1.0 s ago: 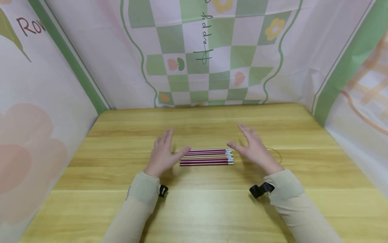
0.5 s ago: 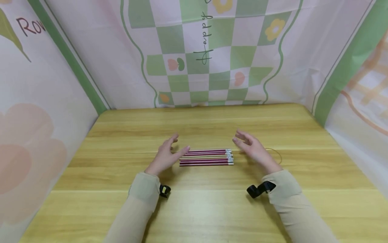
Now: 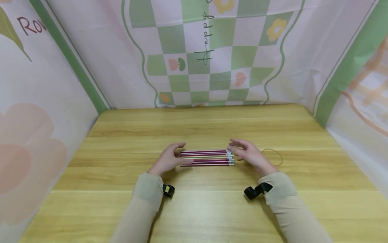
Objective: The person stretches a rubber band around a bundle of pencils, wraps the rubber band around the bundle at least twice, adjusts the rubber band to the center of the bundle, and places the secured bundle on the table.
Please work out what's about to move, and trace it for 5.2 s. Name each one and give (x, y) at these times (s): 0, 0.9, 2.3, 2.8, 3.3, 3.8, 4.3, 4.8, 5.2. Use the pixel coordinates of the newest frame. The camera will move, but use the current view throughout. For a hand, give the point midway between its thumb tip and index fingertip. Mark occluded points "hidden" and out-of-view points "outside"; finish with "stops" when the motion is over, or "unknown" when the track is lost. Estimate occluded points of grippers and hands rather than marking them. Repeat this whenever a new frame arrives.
bundle of red pencils: (207, 158) (207, 158) (207, 157) (207, 157) (207, 158) (207, 156) (209, 154) (209, 148) (211, 148)
left hand: (197, 151) (196, 159) (197, 159) (195, 159) (196, 161) (196, 162) (200, 160) (206, 151) (209, 149)
right hand: (237, 144) (233, 158) (233, 158) (232, 159) (231, 159) (233, 159) (234, 158) (233, 154) (232, 153)

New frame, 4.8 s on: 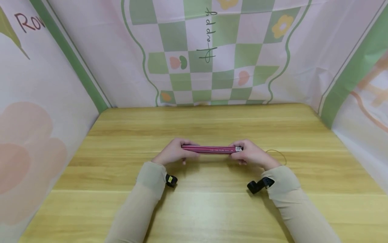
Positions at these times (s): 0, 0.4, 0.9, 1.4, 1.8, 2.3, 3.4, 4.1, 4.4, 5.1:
tan rubber band: (276, 158) (276, 158) (276, 158) (276, 158) (276, 158) (274, 158) (258, 144) (257, 139) (251, 139) (236, 145)
left hand: (208, 152) (211, 150) (213, 151) (212, 149) (212, 149) (212, 149) (211, 147) (209, 145) (209, 145) (212, 145)
right hand: (236, 155) (235, 154) (233, 154) (243, 142) (258, 138) (274, 151) (263, 136) (260, 134) (246, 136) (236, 146)

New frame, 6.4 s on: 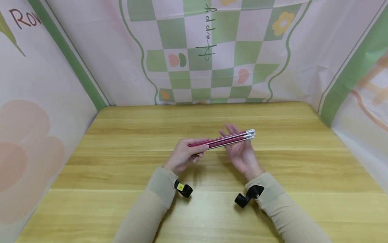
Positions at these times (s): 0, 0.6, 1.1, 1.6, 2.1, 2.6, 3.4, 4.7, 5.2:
bundle of red pencils: (221, 141) (216, 137) (214, 140) (213, 143) (215, 152) (215, 145) (222, 137) (213, 139) (213, 141)
tan rubber band: (240, 139) (242, 133) (238, 134) (237, 137) (238, 147) (236, 143) (244, 131) (236, 135) (234, 140)
left hand: (217, 143) (211, 139) (211, 141) (211, 144) (213, 150) (211, 146) (216, 139) (209, 138) (209, 140)
right hand: (246, 126) (249, 127) (241, 132) (238, 135) (239, 134) (240, 134) (260, 123) (245, 138) (244, 143)

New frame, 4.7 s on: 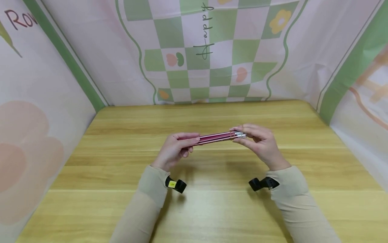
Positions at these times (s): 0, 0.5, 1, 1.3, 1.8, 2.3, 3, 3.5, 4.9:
bundle of red pencils: (212, 138) (211, 141) (210, 140) (210, 139) (215, 143) (213, 141) (216, 144) stops
tan rubber band: (234, 134) (232, 139) (232, 138) (231, 138) (229, 143) (227, 140) (227, 144) (226, 143) (222, 144)
left hand: (207, 137) (207, 139) (206, 139) (206, 139) (211, 142) (208, 141) (214, 143) stops
right hand: (243, 137) (242, 142) (243, 140) (241, 141) (234, 144) (239, 142) (234, 146) stops

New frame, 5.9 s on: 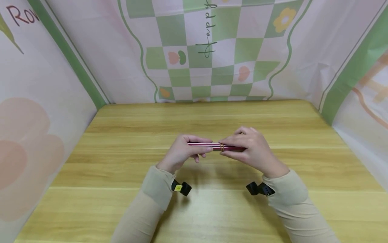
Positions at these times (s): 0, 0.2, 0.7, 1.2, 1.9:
bundle of red pencils: (219, 146) (220, 147) (218, 145) (216, 145) (211, 156)
tan rubber band: (222, 147) (222, 147) (218, 145) (216, 145) (212, 156)
left hand: (220, 146) (221, 146) (215, 145) (206, 145) (205, 155)
right hand: (229, 149) (228, 149) (236, 146) (236, 146) (232, 156)

